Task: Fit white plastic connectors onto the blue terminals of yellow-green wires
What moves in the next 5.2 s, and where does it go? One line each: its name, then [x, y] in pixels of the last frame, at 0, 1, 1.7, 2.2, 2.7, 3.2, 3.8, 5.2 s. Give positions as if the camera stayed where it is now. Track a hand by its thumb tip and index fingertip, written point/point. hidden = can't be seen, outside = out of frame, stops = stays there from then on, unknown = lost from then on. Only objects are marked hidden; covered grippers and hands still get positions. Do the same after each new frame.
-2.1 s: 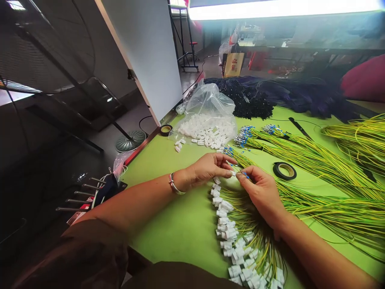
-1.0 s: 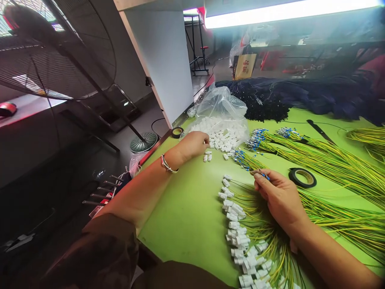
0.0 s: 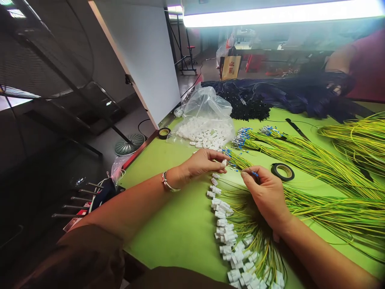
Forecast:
small bunch of yellow-green wires with blue terminals: [254, 175] [254, 177] [252, 178] [248, 179] [245, 179] [246, 181] [243, 183] [246, 177]
left hand: [230, 168]/[231, 161] [231, 171]/[234, 163] [232, 167]/[230, 168] [234, 172]/[232, 170] [235, 174]/[232, 171] [235, 173]/[231, 171] [237, 178]/[233, 177] [231, 169]/[229, 167]
right hand: [241, 173]/[242, 177] [242, 174]/[242, 177] [242, 176]/[241, 178] [240, 178]/[239, 179] [238, 178]/[237, 180] [237, 181]/[236, 183] [234, 182]/[233, 184] [240, 181]/[242, 181]

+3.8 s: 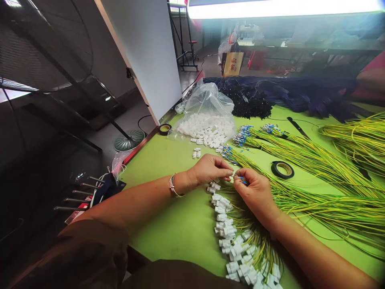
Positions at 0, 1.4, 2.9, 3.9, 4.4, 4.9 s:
small bunch of yellow-green wires with blue terminals: [243, 180] [246, 173] [244, 175] [239, 177] [242, 169] [240, 172]
white plastic connector: hidden [225, 167] [230, 172] [232, 177] hidden hidden
white plastic connector: hidden [193, 154] [193, 154] [193, 154] [201, 158] [213, 163]
left hand: [237, 175]/[233, 173] [232, 165]/[229, 163] [235, 171]/[231, 165] [237, 172]/[229, 173] [214, 159]/[211, 161] [215, 164]/[216, 165]
right hand: [234, 179]/[233, 181] [240, 177]/[242, 178] [239, 179]/[239, 181] [236, 178]/[237, 182] [239, 173]/[236, 171] [237, 173]/[240, 178]

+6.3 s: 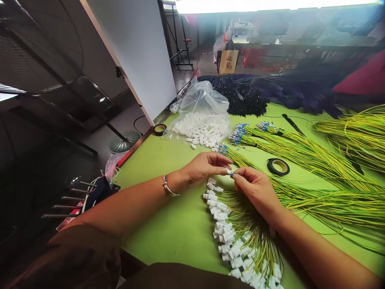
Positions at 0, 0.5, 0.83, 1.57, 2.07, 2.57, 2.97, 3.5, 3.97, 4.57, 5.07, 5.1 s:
bundle of yellow-green wires with white connectors: [241, 234] [241, 234] [241, 234] [243, 240] [248, 250] [249, 247] [245, 243] stops
bunch of yellow-green wires with blue terminals: hidden hidden hidden [239, 170] [239, 170] [239, 170] [239, 170] [238, 171] [245, 175] [235, 173] [231, 173] [231, 173]
left hand: [231, 173]/[232, 164] [232, 173]/[234, 168] [231, 177]/[236, 175] [227, 215]/[232, 219] [229, 231]/[230, 239] [235, 214]/[238, 219] [229, 183]/[238, 168] [222, 183]/[237, 181] [230, 181]/[231, 181] [229, 182]/[231, 180] [228, 175]/[241, 167] [230, 180]/[243, 173]
right hand: [233, 175]/[235, 183] [236, 178]/[236, 180] [234, 181]/[234, 184] [254, 159]/[254, 161] [257, 158]/[254, 156] [256, 155]/[250, 161] [244, 172]/[241, 176] [244, 168]/[253, 178] [257, 156]/[259, 163] [242, 172]/[243, 178] stops

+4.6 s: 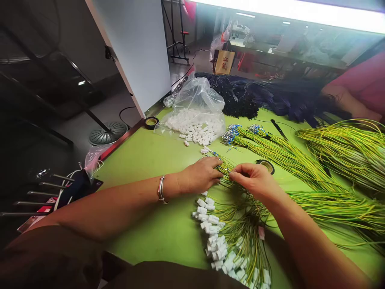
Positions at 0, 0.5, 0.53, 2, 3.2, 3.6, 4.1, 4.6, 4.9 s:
white plastic connector: hidden hidden hidden [202, 141] [211, 154] [218, 163] [223, 170] [222, 168] [221, 171]
left hand: [220, 180]/[222, 178] [221, 174]/[233, 166] [222, 178]/[235, 172] [201, 140]/[205, 140] [214, 152]/[214, 150] [222, 162]/[218, 160] [225, 170]/[221, 165] [223, 170]/[217, 166] [221, 173]/[216, 169]
right hand: [233, 171]/[234, 177] [233, 170]/[234, 177] [233, 171]/[234, 177] [228, 170]/[226, 173] [227, 167]/[231, 176] [226, 168]/[228, 177] [225, 170]/[231, 180] [224, 172]/[229, 180] [221, 172]/[227, 182]

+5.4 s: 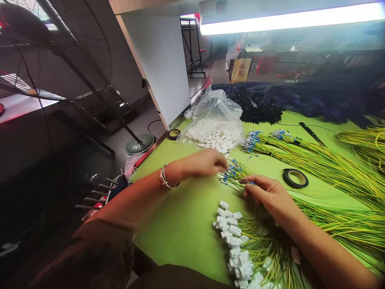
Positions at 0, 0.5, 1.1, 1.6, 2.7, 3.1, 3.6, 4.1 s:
bunch of yellow-green wires with blue terminals: [244, 181] [246, 180] [251, 183] [253, 181] [249, 182] stops
white plastic connector: hidden [210, 147] [240, 189] [239, 176] [241, 180] [243, 181] [241, 178] [239, 187]
left hand: [220, 171]/[225, 175] [212, 150]/[213, 148] [248, 183]/[246, 187] [246, 174]/[243, 175] [246, 182]/[244, 174] [247, 184]/[243, 178] [247, 181]/[242, 177] [240, 193]/[241, 188]
right hand: [244, 185]/[241, 186] [247, 183]/[243, 182] [244, 185]/[241, 166] [254, 181]/[252, 186] [246, 185]/[250, 194] [244, 184]/[250, 195] [247, 184]/[246, 190] [243, 183]/[245, 195]

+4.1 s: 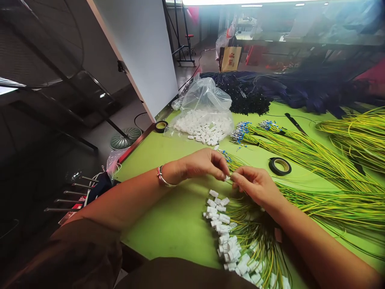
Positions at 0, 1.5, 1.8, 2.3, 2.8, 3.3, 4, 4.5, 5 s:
bunch of yellow-green wires with blue terminals: [236, 171] [229, 175] [224, 178] [232, 166] [239, 165] [239, 166] [236, 167] stops
white plastic connector: hidden hidden hidden [197, 138] [224, 162] [226, 164] [227, 168] [219, 193] [222, 191]
left hand: [228, 183]/[230, 179] [192, 126]/[195, 124] [198, 139]/[205, 139] [205, 138]/[208, 136] [227, 161]/[227, 159] [229, 161]/[227, 162] [232, 168]/[226, 165] [215, 185]/[218, 186] [197, 143]/[200, 143]
right hand: [231, 173]/[233, 185] [226, 174]/[228, 177] [224, 186]/[219, 179] [230, 170]/[231, 174] [236, 169]/[237, 172] [237, 172]/[239, 175] [230, 172]/[236, 178] [234, 168]/[234, 172] [234, 170]/[239, 173]

